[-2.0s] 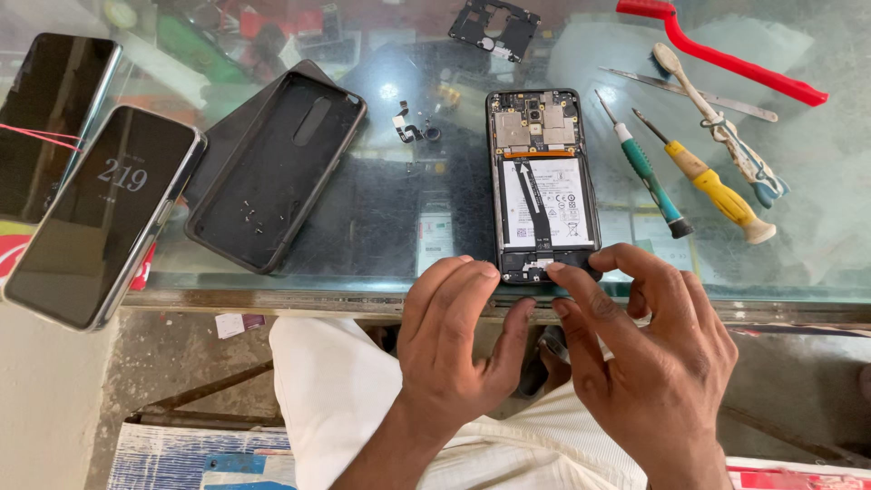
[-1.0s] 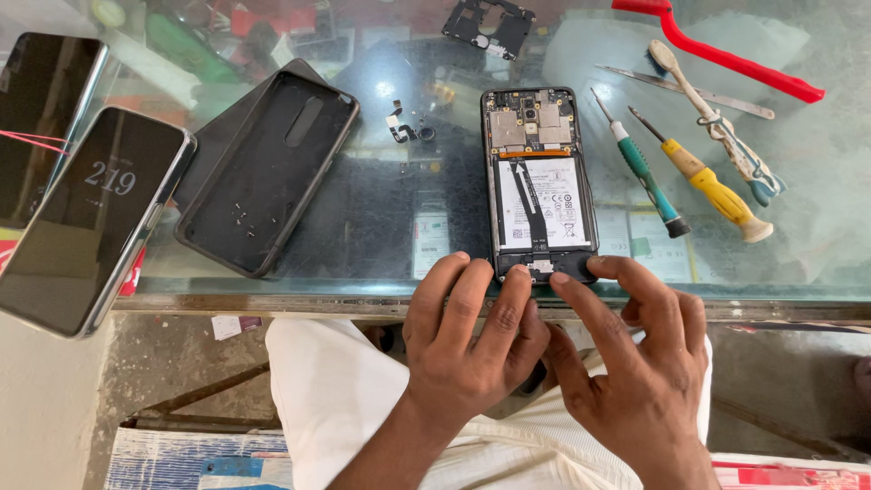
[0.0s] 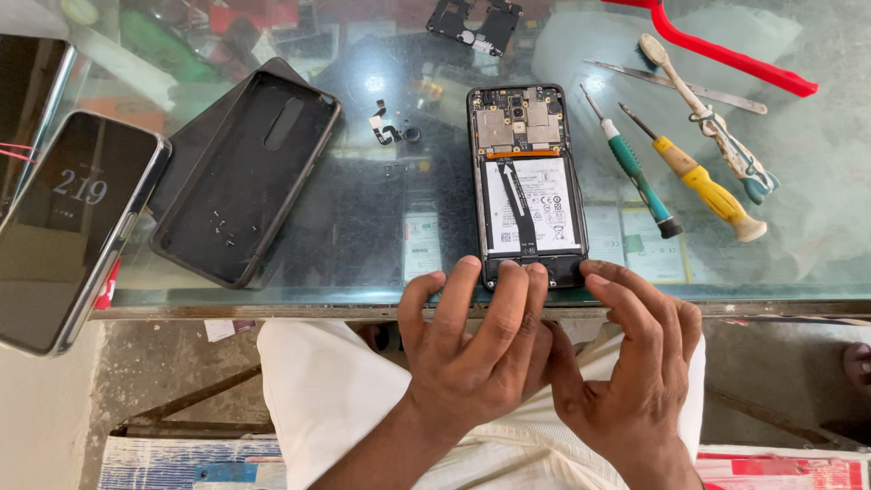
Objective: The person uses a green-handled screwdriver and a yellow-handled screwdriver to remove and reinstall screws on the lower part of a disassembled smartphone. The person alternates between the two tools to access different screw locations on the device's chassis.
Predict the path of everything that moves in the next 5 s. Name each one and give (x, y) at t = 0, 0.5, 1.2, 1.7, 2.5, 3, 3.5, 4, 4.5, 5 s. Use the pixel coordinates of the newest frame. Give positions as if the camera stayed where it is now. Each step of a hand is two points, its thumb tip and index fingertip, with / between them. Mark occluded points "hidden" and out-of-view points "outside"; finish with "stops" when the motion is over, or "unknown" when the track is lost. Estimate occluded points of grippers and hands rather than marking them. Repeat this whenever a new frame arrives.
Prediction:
green-handled screwdriver: (629, 163) (629, 163) (629, 163) (629, 163) (629, 163) (629, 163) (629, 163) (631, 159) (652, 176) (709, 192)
left hand: (532, 305)/(535, 269) (535, 317)/(540, 271) (509, 322)/(492, 299) (514, 306)/(520, 267) (519, 309)/(509, 270) (452, 310)/(436, 290) (461, 302)/(444, 292) (467, 307)/(452, 298) (474, 332)/(452, 311) (497, 350)/(454, 323)
right hand: (558, 322)/(600, 282) (564, 320)/(601, 286) (545, 327)/(548, 278) (550, 322)/(551, 275) (538, 317)/(598, 266) (536, 321)/(601, 268) (664, 259)/(706, 239) (660, 213)/(689, 202) (699, 252)/(721, 243) (754, 286)/(755, 268)

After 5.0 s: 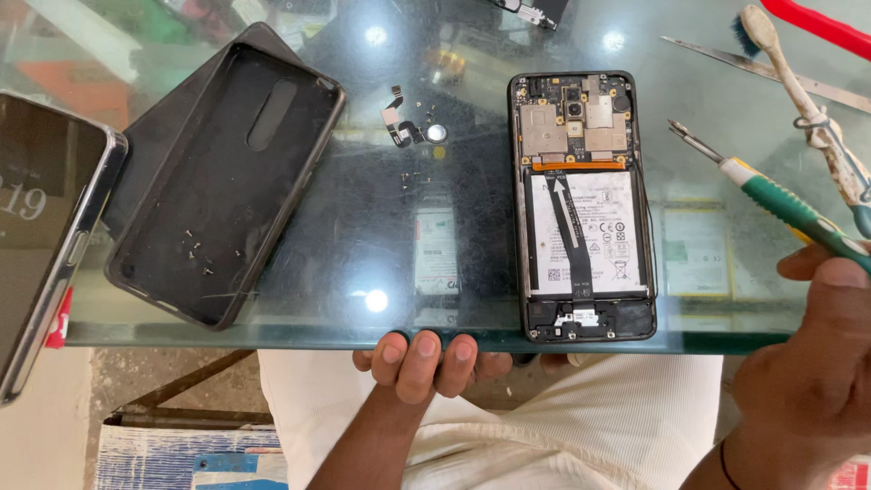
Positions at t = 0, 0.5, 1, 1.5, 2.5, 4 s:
green-handled screwdriver: (778, 201) (844, 210) (592, 183) (545, 188) (527, 197) (594, 198)
left hand: (512, 357)/(469, 337) (491, 327)/(471, 306) (509, 296)/(501, 275) (512, 297)/(512, 278) (512, 295)/(507, 275) (458, 171)/(444, 147)
right hand: (803, 300)/(805, 279) outside/(853, 251) (657, 179)/(659, 160) (605, 198)/(613, 153) (586, 209)/(593, 176) (646, 199)/(651, 166)

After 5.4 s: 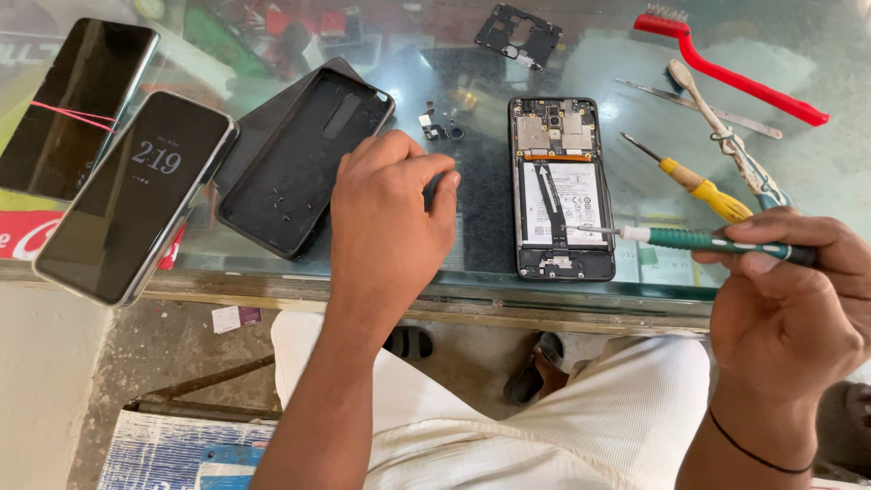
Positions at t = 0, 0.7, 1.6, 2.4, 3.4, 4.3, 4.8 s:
green-handled screwdriver: (687, 240) (693, 261) (686, 268) (671, 275) (726, 271) (700, 250) (670, 218)
left hand: (455, 177)/(452, 168) (532, 295)/(526, 241) (534, 293)/(529, 248) (536, 294)/(531, 253) (528, 303)/(548, 279) (524, 288)/(547, 277) (528, 286)/(547, 277)
right hand: (765, 261)/(744, 286) (769, 266)/(763, 297) (748, 266)/(752, 293) (715, 257)/(740, 290) (777, 276)/(790, 284) (751, 242)/(827, 198) (681, 248)/(693, 257)

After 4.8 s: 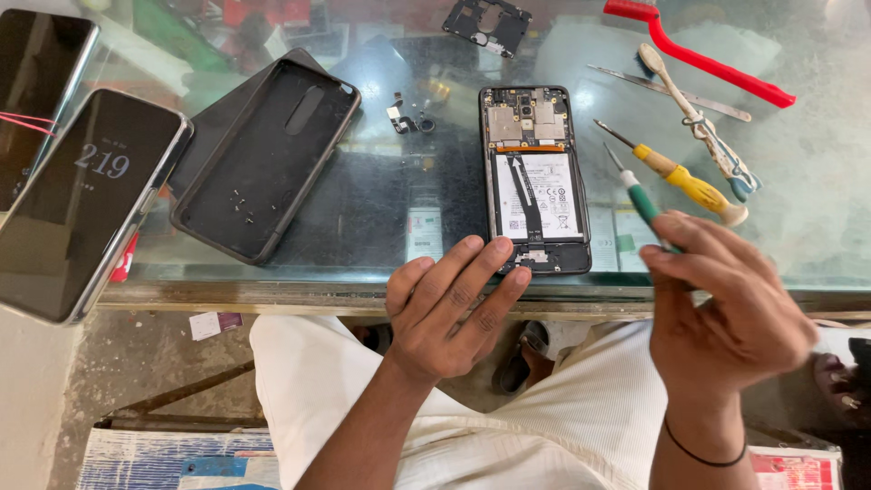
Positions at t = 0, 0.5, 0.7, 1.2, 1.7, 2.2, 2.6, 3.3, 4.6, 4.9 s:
green-handled screwdriver: (645, 206) (629, 188) (642, 192) stops
yellow-handled screwdriver: (672, 173) (672, 173) (672, 173) (681, 155) (815, 158) (710, 221) (659, 219) (644, 221) (626, 219) (618, 210)
right hand: (657, 234)/(669, 243) (620, 256)/(610, 216) (607, 265)/(619, 216) (686, 222)/(718, 187) (791, 218)/(823, 222) (786, 224)/(778, 198) (692, 211)/(747, 155) (678, 211)/(726, 165) (627, 234)/(705, 151) (593, 226)/(711, 138)

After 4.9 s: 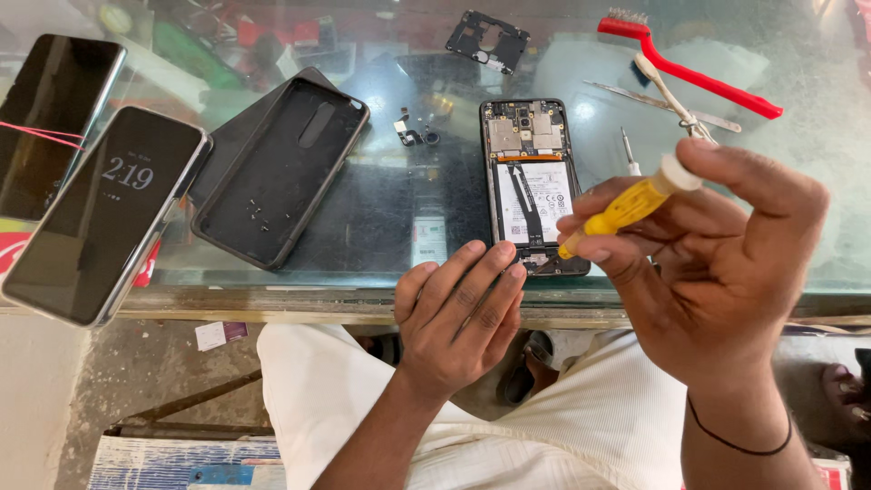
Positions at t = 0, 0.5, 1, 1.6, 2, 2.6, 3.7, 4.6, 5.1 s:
green-handled screwdriver: (636, 170) (636, 170) (636, 170) (636, 170) (636, 170) (636, 170) (636, 170) (810, 224) (630, 256)
yellow-handled screwdriver: (615, 218) (619, 215) (637, 208) (714, 205) (741, 201) (729, 202) (628, 187) stops
left hand: (516, 290)/(519, 268) (516, 291)/(522, 265) (516, 288)/(529, 276) (519, 294)/(517, 266) (523, 289)/(527, 263) (512, 270)/(505, 264) (485, 259)/(483, 251) (477, 214)/(477, 200) (479, 230)/(445, 173)
right hand: (592, 233)/(700, 149) (586, 233)/(707, 169) (599, 222)/(720, 161) (672, 200)/(806, 160) (733, 195)/(818, 171) (704, 213)/(817, 178) (661, 244)/(676, 224) (812, 257)/(834, 273) (673, 264)/(649, 256)

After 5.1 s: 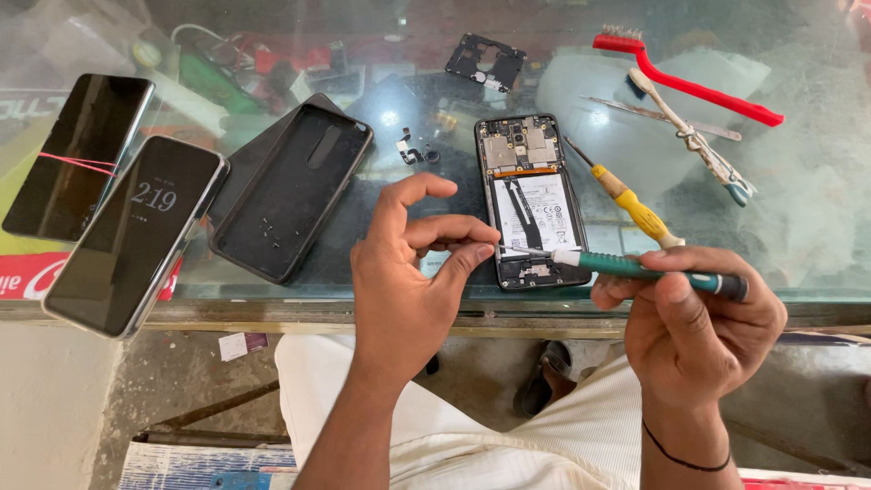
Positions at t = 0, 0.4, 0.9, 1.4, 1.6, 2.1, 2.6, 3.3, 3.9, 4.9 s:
green-handled screwdriver: (623, 267) (621, 271) (622, 274) (623, 277) (624, 276) (705, 299) (678, 291) (664, 291) (672, 293) (654, 301)
left hand: (484, 242)/(449, 188) (490, 249)/(441, 189) (490, 249)/(451, 202) (496, 254)/(459, 196) (497, 256)/(460, 194) (538, 301)/(529, 276) (544, 305)/(537, 279) (545, 305)/(537, 281) (545, 305)/(538, 280) (533, 297)/(529, 272)
right hand: (678, 273)/(655, 265) (681, 279)/(657, 275) (681, 280)/(657, 277) (670, 284)/(650, 275) (675, 283)/(657, 273) (760, 316)/(744, 300) (732, 309)/(714, 284) (715, 305)/(699, 276) (722, 308)/(713, 281) (705, 305)/(707, 302)

